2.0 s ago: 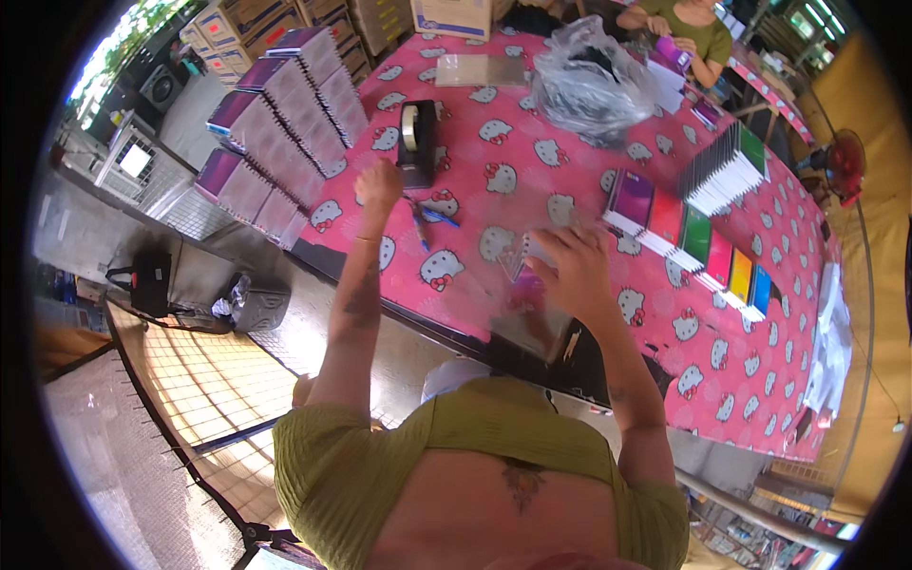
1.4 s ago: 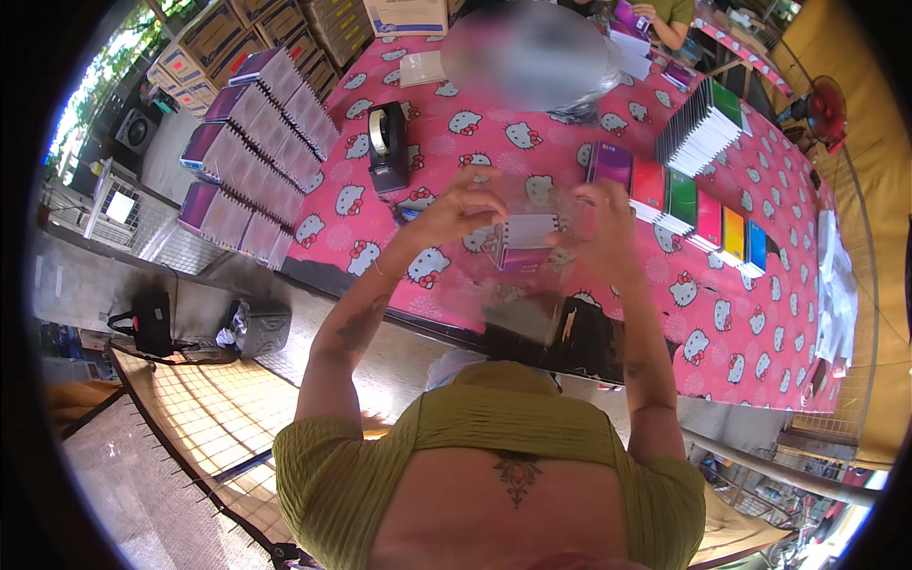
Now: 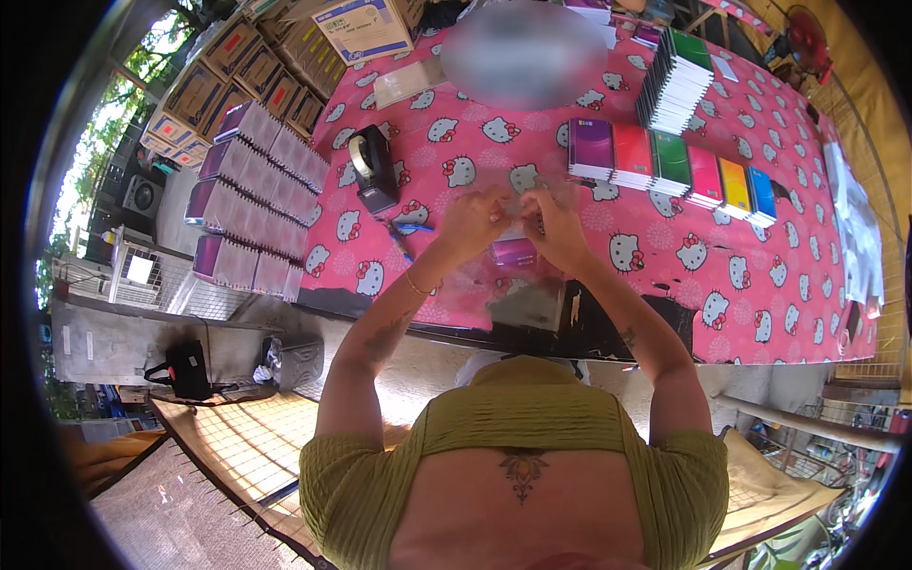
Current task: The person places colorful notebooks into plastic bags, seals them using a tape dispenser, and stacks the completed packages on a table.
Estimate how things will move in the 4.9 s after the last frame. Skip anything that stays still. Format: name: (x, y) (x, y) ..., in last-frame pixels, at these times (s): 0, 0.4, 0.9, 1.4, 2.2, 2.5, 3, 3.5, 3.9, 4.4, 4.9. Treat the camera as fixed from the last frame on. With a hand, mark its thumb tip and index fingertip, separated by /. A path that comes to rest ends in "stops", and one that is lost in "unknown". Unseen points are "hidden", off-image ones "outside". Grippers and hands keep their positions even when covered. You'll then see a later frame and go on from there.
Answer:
plastic-wrapped notebook pack with purple cover: (514, 239) (517, 235) (513, 234) (518, 237) (525, 230) (512, 244) (515, 259) (504, 260) (505, 250) stops
left hand: (510, 222)/(508, 195) (432, 185)/(411, 172) (368, 202)/(370, 200) (520, 208)/(514, 196) (515, 245)/(495, 211) (492, 242)/(480, 213) (373, 178)/(372, 180) (385, 196)/(386, 192) (476, 231)/(483, 222) (520, 223)/(528, 195) (502, 243)/(505, 213)
right hand: (522, 228)/(522, 196) (528, 219)/(540, 192) (527, 218)/(537, 196) (529, 220)/(543, 195) (539, 244)/(508, 237) (515, 257)/(523, 216) (495, 243)/(498, 221) (489, 258)/(493, 238) (503, 255)/(510, 222) (516, 275)/(510, 248) (518, 241)/(512, 213)

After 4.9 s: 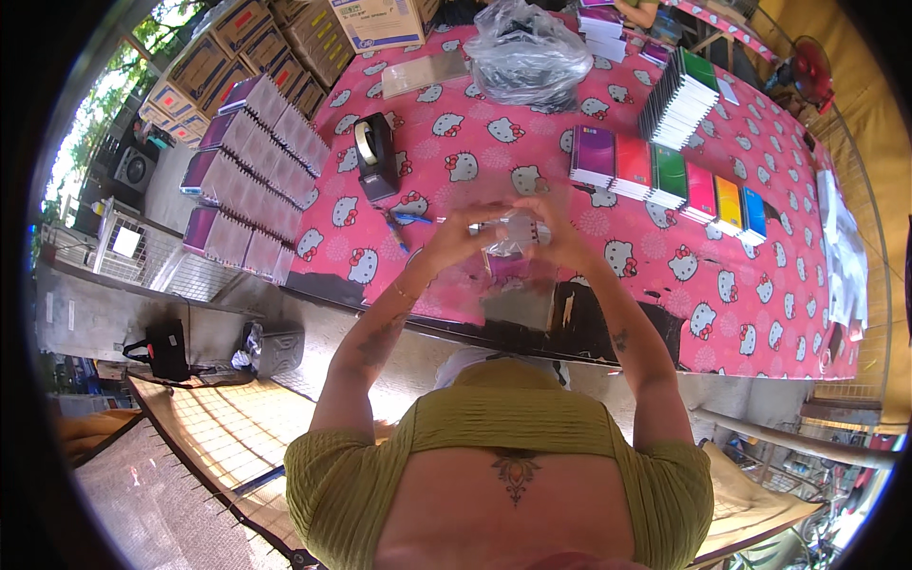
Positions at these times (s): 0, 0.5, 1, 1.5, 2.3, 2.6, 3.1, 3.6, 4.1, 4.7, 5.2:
plastic-wrapped notebook pack with purple cover: (509, 245) (508, 250) (508, 247) (506, 245) (512, 254) (511, 252) (513, 248) (502, 246) (512, 246) (510, 246) (481, 229)
left hand: (500, 239)/(505, 210) (506, 227)/(500, 219) (450, 187)/(441, 177) (411, 182)/(394, 166) (502, 245)/(505, 234) (513, 237)/(507, 218) (512, 221)/(512, 209) (431, 185)/(422, 174) (371, 185)/(373, 183) (505, 218)/(504, 212) (480, 262)/(446, 217)
right hand: (518, 238)/(514, 210) (515, 241)/(521, 209) (516, 228)/(520, 205) (511, 234)/(521, 206) (519, 250)/(516, 222) (522, 236)/(520, 212) (521, 232)/(525, 201) (509, 229)/(515, 203) (523, 229)/(527, 207) (519, 228)/(526, 205) (493, 241)/(503, 198)

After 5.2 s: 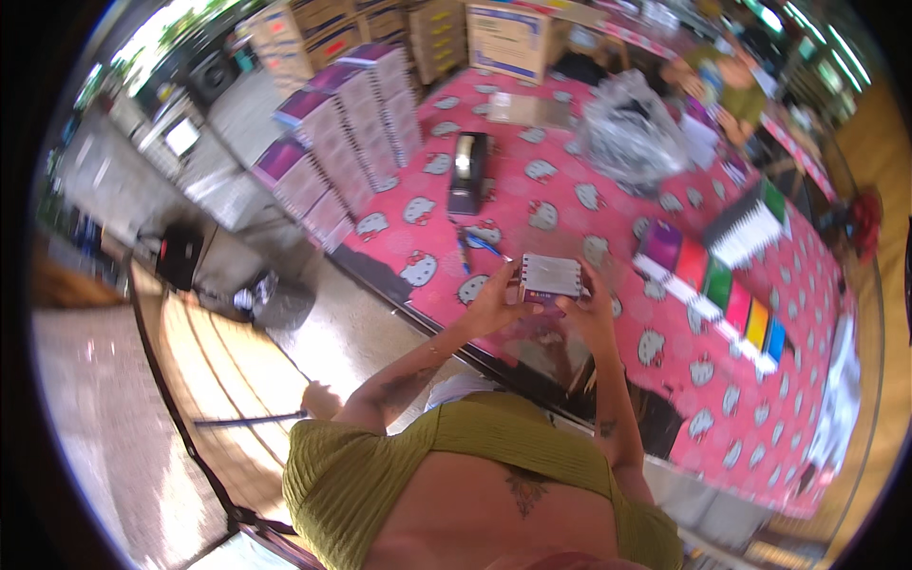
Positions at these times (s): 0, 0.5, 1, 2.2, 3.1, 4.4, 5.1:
plastic-wrapped notebook pack with purple cover: (550, 279) (268, 152) (307, 162) stops
left hand: (538, 309)/(521, 257) (255, 157)/(254, 176) (399, 143)/(371, 129) (684, 288)/(696, 271) (698, 298)/(709, 291) (633, 253)/(621, 227) (706, 424)/(727, 404)
right hand: (559, 295)/(578, 259) (562, 282)/(566, 269) (669, 341)/(689, 328) (705, 307)/(717, 286) (737, 336)/(742, 323) (740, 393)/(746, 379) (761, 406)/(777, 388)

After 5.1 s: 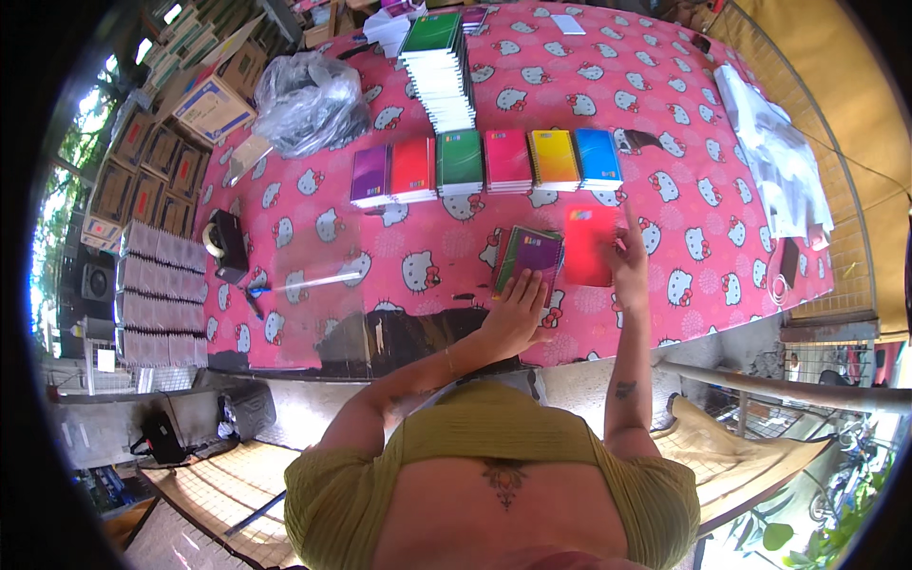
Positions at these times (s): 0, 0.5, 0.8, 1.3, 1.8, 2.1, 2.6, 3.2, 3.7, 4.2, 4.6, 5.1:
bundle of assorted colorful spiral notebooks: (529, 266) (542, 266) (523, 268) (529, 260) (475, 306) (438, 299) (447, 290) (453, 299) (326, 305) (320, 282) (316, 284) (321, 278)
clear plastic wrapping sheet: (316, 292) (316, 292) (316, 292) (316, 292) (316, 292) (316, 292) (316, 292) (316, 292) (316, 292) (316, 292) (309, 304) (302, 281)
left hand: (541, 307)/(550, 274) (512, 260)/(508, 235) (358, 207)/(357, 182) (508, 254)/(506, 241) (444, 324)/(455, 303) (439, 318)/(430, 267) (449, 311)/(438, 262) (462, 332)/(454, 268) (313, 292)/(321, 291) (297, 275)/(302, 283) (302, 328)/(298, 322) (293, 246)/(290, 249)
right hand: (605, 247)/(619, 211) (602, 183)/(601, 163) (569, 236)/(561, 225) (551, 247)/(570, 244) (488, 275)/(480, 268) (454, 334)/(478, 259) (429, 319)/(472, 261) (446, 310)/(463, 275) (342, 301)/(352, 296) (344, 276)/(361, 270) (353, 324)/(349, 317) (309, 323)/(303, 297)

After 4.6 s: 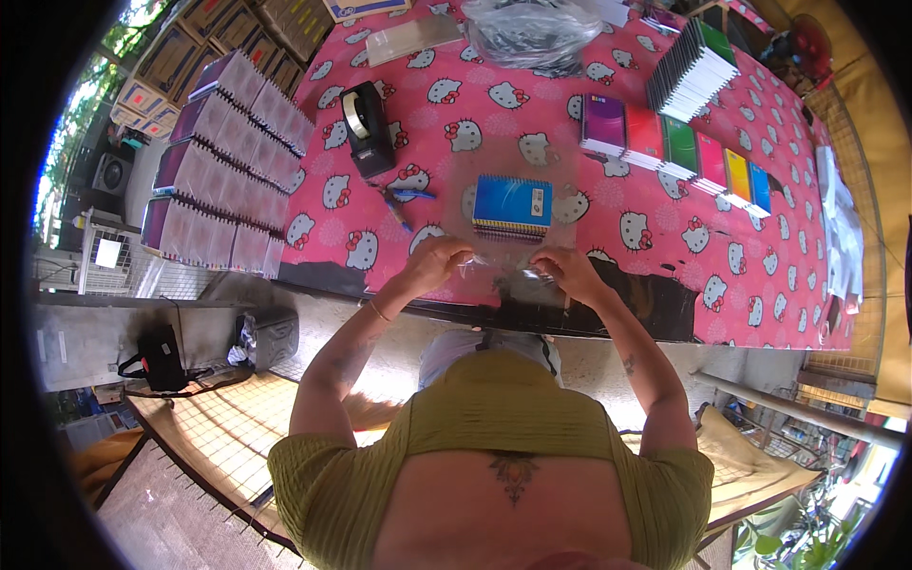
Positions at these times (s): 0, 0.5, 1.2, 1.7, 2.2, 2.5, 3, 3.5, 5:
clear plastic wrapping sheet: (513, 228) (515, 198) (518, 183) (514, 200) stops
left hand: (470, 254)/(469, 245) (489, 154)/(477, 157) (514, 149)/(516, 140) (499, 203)/(506, 194) (497, 220)/(509, 200) (460, 217)/(459, 196) (365, 158)/(368, 156) (355, 164)/(360, 166) (474, 206)/(479, 194)
right hand: (543, 264)/(541, 255) (491, 250)/(498, 217) (494, 251)/(495, 217) (491, 249)/(492, 216) (521, 233)/(525, 199) (531, 228)/(525, 205) (529, 229)/(526, 206) (525, 230)/(521, 212) (559, 139)/(542, 177)

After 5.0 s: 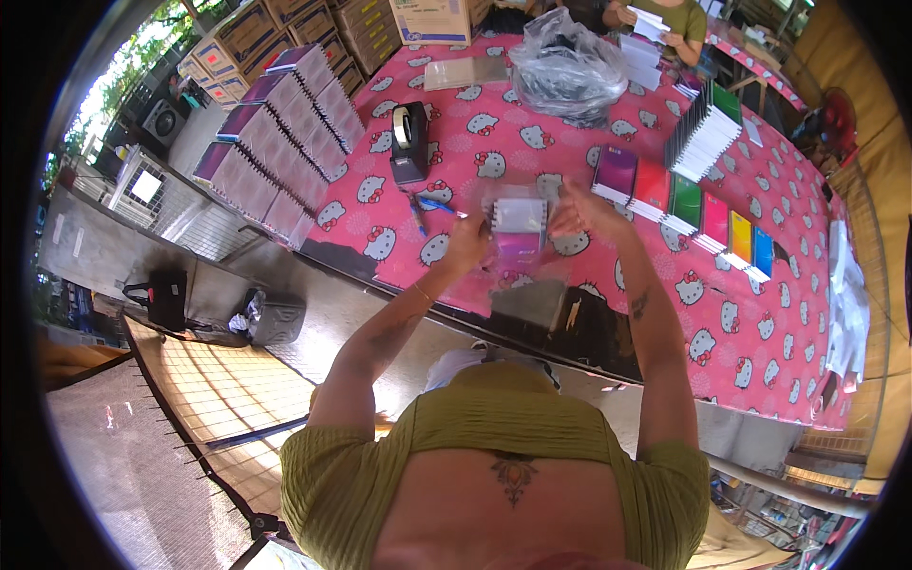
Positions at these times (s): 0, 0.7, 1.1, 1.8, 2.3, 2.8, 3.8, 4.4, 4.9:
left hand: (487, 227)/(493, 217) (403, 165)/(405, 162) (438, 184)/(443, 176) (493, 189)/(506, 176) (533, 213)/(548, 191) (510, 203)/(517, 195) (500, 194)/(497, 177) (395, 168)/(395, 168) (530, 205)/(527, 195)
right hand: (568, 178)/(551, 213) (523, 225)/(522, 209) (507, 231)/(510, 207) (545, 252)/(568, 222) (530, 258)/(527, 229) (519, 206)/(517, 190) (538, 220)/(556, 202) stops

